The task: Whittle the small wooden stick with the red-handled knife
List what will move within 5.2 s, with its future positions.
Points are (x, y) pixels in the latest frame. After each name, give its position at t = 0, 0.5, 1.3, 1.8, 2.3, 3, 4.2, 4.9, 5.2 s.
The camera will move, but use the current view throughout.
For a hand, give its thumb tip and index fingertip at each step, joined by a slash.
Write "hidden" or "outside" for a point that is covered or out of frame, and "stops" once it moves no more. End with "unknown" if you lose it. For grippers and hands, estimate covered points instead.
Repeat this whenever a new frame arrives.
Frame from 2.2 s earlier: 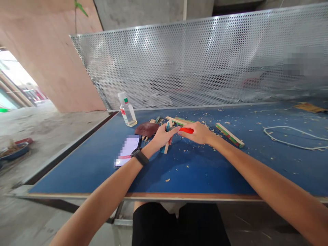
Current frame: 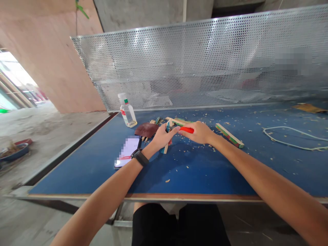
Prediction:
left hand: (181, 127)/(174, 130) (176, 122)/(169, 131) (175, 128)/(173, 128) (180, 129)/(175, 129) (178, 127)/(173, 127) (176, 123)/(169, 130) (177, 122)/(171, 131) (179, 124)/(170, 131) (181, 126)/(171, 135)
right hand: (178, 132)/(182, 135) (175, 126)/(178, 126) (178, 128)/(180, 129) (177, 128)/(180, 131) (177, 129)/(182, 133) (178, 126)/(181, 130) (178, 127)/(181, 130) (178, 129)/(181, 132) (178, 131)/(182, 135)

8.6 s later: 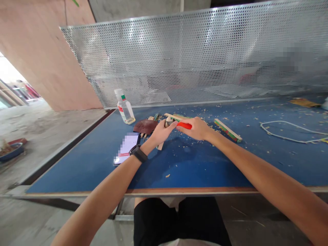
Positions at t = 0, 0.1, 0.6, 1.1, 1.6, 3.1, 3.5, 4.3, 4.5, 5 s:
right hand: (176, 128)/(176, 127) (176, 127)/(176, 126) (177, 126)/(177, 125) (177, 124)/(178, 124) (175, 128)/(176, 128) (177, 125)/(178, 127) (177, 127)/(179, 130) (176, 130)/(178, 132) (176, 130)/(179, 133) (177, 126)/(175, 128)

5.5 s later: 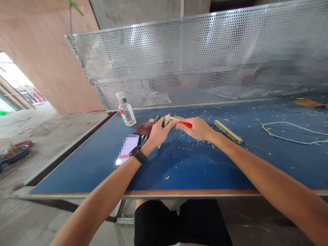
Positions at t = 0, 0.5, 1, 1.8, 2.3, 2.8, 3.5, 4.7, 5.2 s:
left hand: (175, 120)/(167, 127) (172, 117)/(165, 123) (176, 124)/(170, 123) (178, 123)/(172, 126) (174, 117)/(167, 128) (177, 120)/(171, 126) (175, 122)/(168, 126) (176, 122)/(169, 128) (180, 125)/(173, 128)
right hand: (177, 125)/(174, 123) (177, 123)/(178, 120) (177, 122)/(182, 126) (177, 125)/(176, 124) (176, 122)/(181, 126) (177, 123)/(179, 127) (176, 126)/(175, 125) (177, 127)/(176, 128) (178, 128)/(183, 135)

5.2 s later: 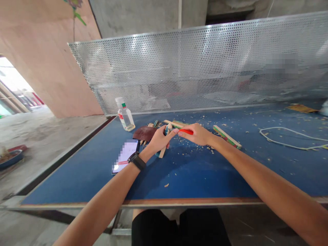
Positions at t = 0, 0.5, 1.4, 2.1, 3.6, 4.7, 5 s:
red-handled utility knife: (184, 131) (182, 130) (179, 127) (182, 130) (183, 128) stops
left hand: (179, 130)/(173, 133) (175, 128)/(169, 131) (172, 122)/(167, 131) (172, 130)/(169, 131) (176, 125)/(170, 132) (174, 125)/(166, 133) (178, 127)/(170, 131)
right hand: (177, 133)/(182, 140) (175, 131)/(175, 130) (174, 129)/(177, 127) (175, 132)/(176, 132) (176, 129)/(176, 130) (177, 127)/(185, 134) (176, 129)/(181, 134)

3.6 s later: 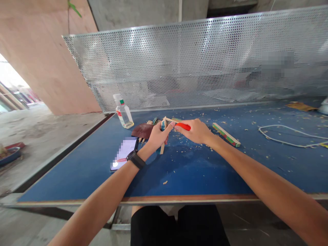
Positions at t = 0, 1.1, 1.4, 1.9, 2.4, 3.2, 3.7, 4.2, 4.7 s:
right hand: (174, 127)/(175, 128) (176, 125)/(184, 132) (175, 126)/(180, 132) (175, 129)/(176, 129) (175, 130)/(177, 131) (174, 129)/(174, 126) (174, 130)/(176, 127) (175, 126)/(179, 131) (174, 131)/(177, 134)

